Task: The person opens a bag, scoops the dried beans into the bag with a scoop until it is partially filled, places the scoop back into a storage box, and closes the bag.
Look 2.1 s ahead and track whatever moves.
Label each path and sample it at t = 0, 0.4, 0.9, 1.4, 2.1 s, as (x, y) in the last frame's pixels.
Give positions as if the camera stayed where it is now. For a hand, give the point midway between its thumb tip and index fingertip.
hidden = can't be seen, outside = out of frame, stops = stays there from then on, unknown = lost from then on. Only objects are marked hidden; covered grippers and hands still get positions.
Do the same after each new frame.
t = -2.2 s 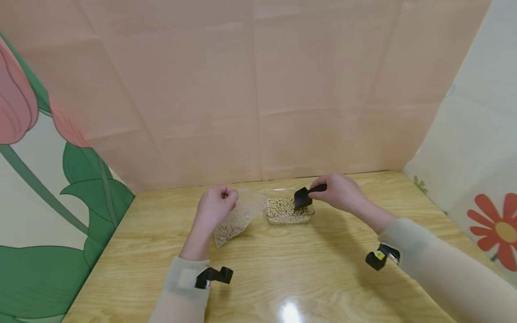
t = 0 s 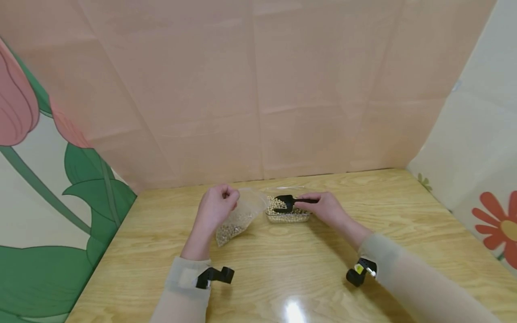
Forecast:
black plastic scoop: hidden (291, 201) (293, 199) (296, 197) (295, 191)

